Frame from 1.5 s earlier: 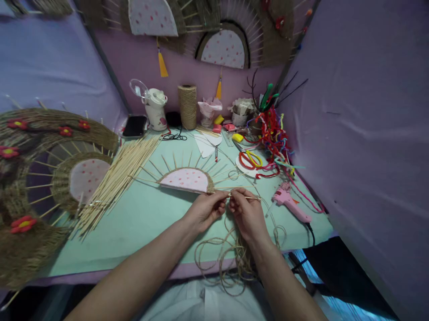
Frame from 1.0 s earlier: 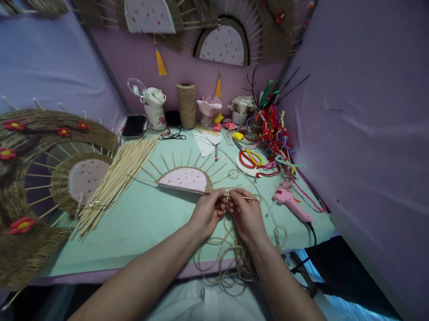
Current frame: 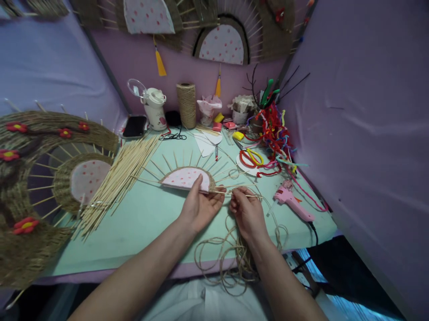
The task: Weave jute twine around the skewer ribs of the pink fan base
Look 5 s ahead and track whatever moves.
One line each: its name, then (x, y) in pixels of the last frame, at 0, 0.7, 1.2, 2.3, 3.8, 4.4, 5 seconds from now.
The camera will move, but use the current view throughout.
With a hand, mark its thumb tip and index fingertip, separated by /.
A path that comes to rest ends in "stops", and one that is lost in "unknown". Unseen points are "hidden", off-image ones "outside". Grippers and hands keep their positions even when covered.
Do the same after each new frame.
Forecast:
pink fan base with skewer ribs: (186, 178) (181, 170) (176, 162) (160, 153) (155, 154) (146, 161) (148, 160)
loose jute twine: (235, 254) (245, 250) (245, 250) (225, 188) (222, 190) stops
pink hot glue gun: (290, 200) (290, 200) (290, 200) hidden (326, 182) (248, 200) (247, 199)
left hand: (203, 177)/(217, 183) (198, 174)/(214, 175) (193, 171)/(212, 175) (176, 163)/(196, 167) (182, 164)/(199, 168) (179, 169)/(186, 167) (179, 169)/(185, 167)
right hand: (234, 189)/(236, 192) (244, 203)/(242, 180) (260, 199)/(254, 186) (242, 178)/(238, 171) (314, 191)/(296, 188) (239, 211)/(232, 214) (239, 210)/(231, 211)

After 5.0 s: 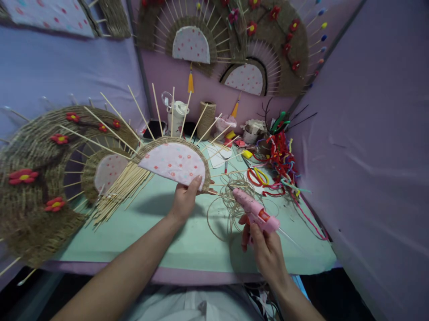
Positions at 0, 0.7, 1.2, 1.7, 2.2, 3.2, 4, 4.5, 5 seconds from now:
pink fan base with skewer ribs: (174, 162) (175, 163) (175, 163) (180, 155) (206, 147) (203, 150) (210, 155) stops
pink hot glue gun: (256, 213) (251, 212) (252, 212) (261, 217) (311, 211) (230, 204) (242, 207) (250, 211) (250, 211)
left hand: (200, 175)/(203, 174) (201, 175)/(203, 175) (201, 176)/(203, 175) (205, 165)/(201, 162) (212, 155)/(212, 154) (197, 167)/(197, 155) (200, 164)/(212, 160) (205, 166)/(210, 169) (204, 167)/(207, 159)
right hand: (251, 221)/(241, 222) (248, 220)/(238, 224) (248, 220)/(238, 224) (255, 227)/(241, 219) (316, 220)/(284, 213) (232, 216)/(210, 217) (247, 217)/(222, 224) (254, 221)/(231, 232) (253, 214)/(237, 233)

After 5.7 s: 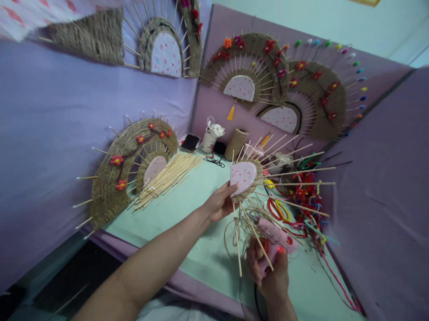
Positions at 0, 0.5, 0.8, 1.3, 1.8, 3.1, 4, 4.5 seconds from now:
pink fan base with skewer ribs: (244, 177) (243, 177) (243, 176) (239, 176) (238, 176) (226, 170) (224, 176) (222, 179)
pink hot glue gun: (274, 240) (275, 241) (275, 241) (278, 242) (277, 241) (305, 247) (313, 245) (313, 245)
left hand: (239, 186)/(241, 180) (239, 186)/(241, 180) (238, 185)/(240, 181) (237, 186)/(241, 183) (237, 186)/(241, 183) (237, 181)/(229, 176) (232, 187)/(226, 183) (231, 191)/(224, 186)
right hand: (279, 245)/(260, 257) (279, 244)/(260, 258) (279, 245)/(260, 258) (283, 248)/(263, 260) (280, 245)/(261, 260) (294, 244)/(298, 231) (261, 209)/(260, 217) (253, 209)/(251, 208)

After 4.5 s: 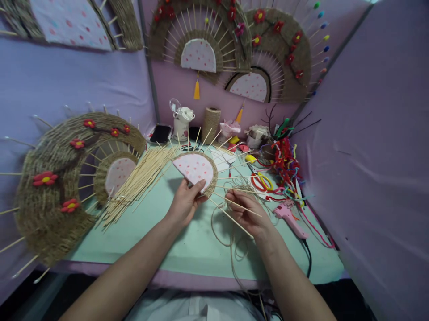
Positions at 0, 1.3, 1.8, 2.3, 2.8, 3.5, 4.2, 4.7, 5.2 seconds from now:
pink fan base with skewer ribs: (195, 169) (193, 169) (201, 177) (192, 163) (206, 171) (207, 177) stops
loose jute twine: (236, 205) (239, 206) (238, 207) (241, 208) (242, 203) stops
left hand: (206, 180)/(200, 175) (203, 184)/(195, 173) (208, 193)/(203, 182) (203, 173)/(197, 168) (218, 180)/(211, 178) (221, 188)/(213, 184) stops
right hand: (233, 192)/(231, 191) (237, 221)/(233, 218) (236, 204)/(235, 208) (278, 192)/(285, 193) (250, 205)/(245, 203) (241, 210)/(238, 208) (243, 211)/(241, 210) stops

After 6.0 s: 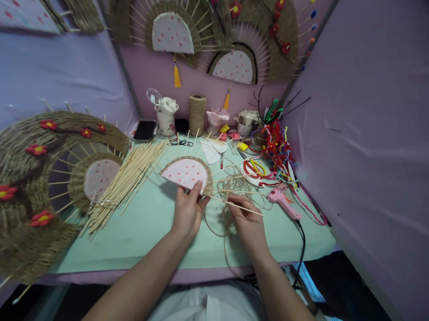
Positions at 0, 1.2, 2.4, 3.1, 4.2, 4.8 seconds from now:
pink fan base with skewer ribs: (186, 174) (181, 175) (180, 182) (198, 184) stops
left hand: (202, 181)/(194, 180) (208, 187)/(193, 180) (209, 191)/(218, 188) (221, 203)/(236, 202) (223, 204)/(235, 204) (222, 204)/(237, 200)
right hand: (229, 201)/(226, 198) (228, 197)/(235, 207) (236, 201)/(237, 196) (249, 187)/(247, 191) (246, 188)/(245, 193) (250, 191)/(248, 193)

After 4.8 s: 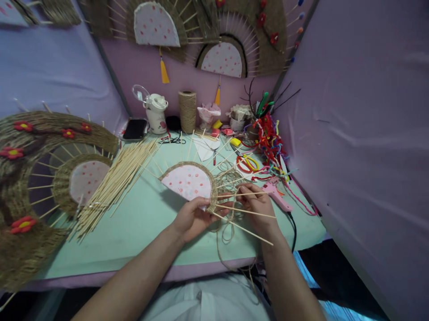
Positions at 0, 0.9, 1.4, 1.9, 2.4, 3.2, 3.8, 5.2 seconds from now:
pink fan base with skewer ribs: (188, 182) (172, 176) (171, 177) (167, 178) (161, 183) stops
pink hot glue gun: (276, 195) (273, 192) (291, 198) (285, 193) (246, 196) stops
left hand: (212, 201)/(226, 196) (203, 190)/(209, 188) (202, 188)/(207, 188) (202, 189)/(204, 189) (197, 190)/(197, 189) (200, 191)/(200, 192) stops
right hand: (240, 186)/(238, 188) (272, 198)/(280, 191) (295, 206)/(287, 197) (276, 203)/(265, 191) (243, 208)/(236, 212) (243, 206)/(236, 215) (242, 206)/(237, 216) (242, 205)/(239, 219)

